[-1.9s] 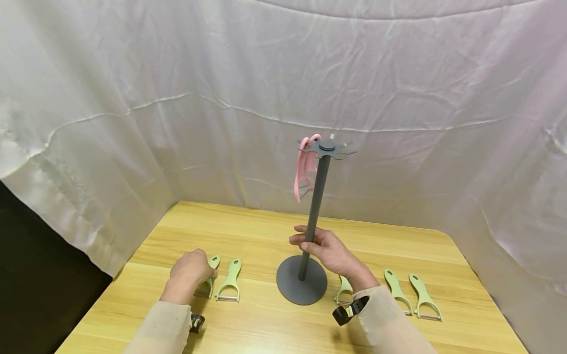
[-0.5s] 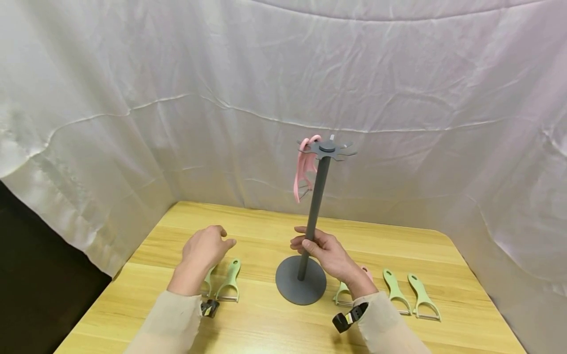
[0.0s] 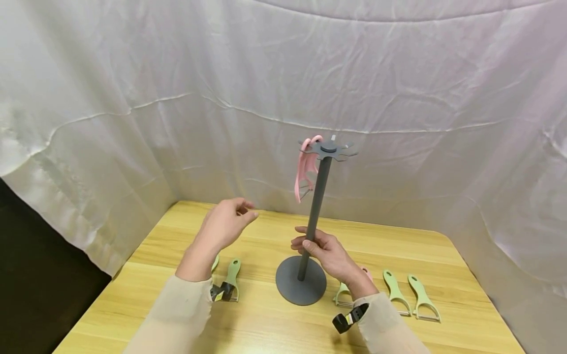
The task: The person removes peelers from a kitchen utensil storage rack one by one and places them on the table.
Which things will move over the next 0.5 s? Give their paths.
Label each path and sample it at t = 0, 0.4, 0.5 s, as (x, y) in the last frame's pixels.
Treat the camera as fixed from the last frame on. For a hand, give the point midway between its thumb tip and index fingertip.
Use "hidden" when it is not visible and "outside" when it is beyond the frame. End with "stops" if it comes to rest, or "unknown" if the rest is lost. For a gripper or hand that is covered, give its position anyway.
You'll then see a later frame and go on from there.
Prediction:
left hand: (259, 209) (280, 184) (285, 179)

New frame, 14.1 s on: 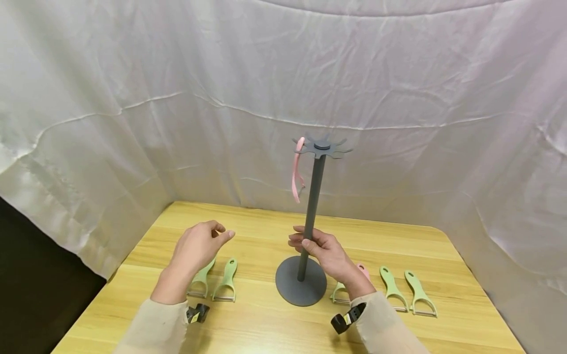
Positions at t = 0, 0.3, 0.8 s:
left hand: (231, 231) (244, 221) (267, 204)

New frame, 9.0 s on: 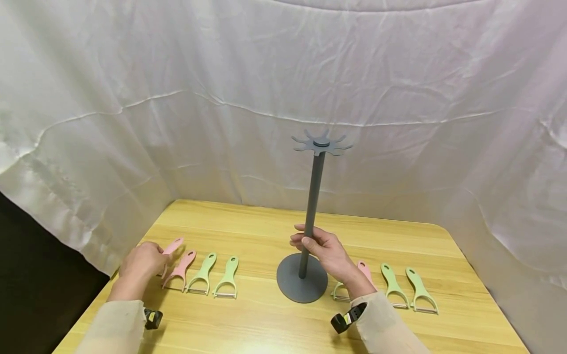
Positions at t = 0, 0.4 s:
left hand: (168, 257) (163, 267)

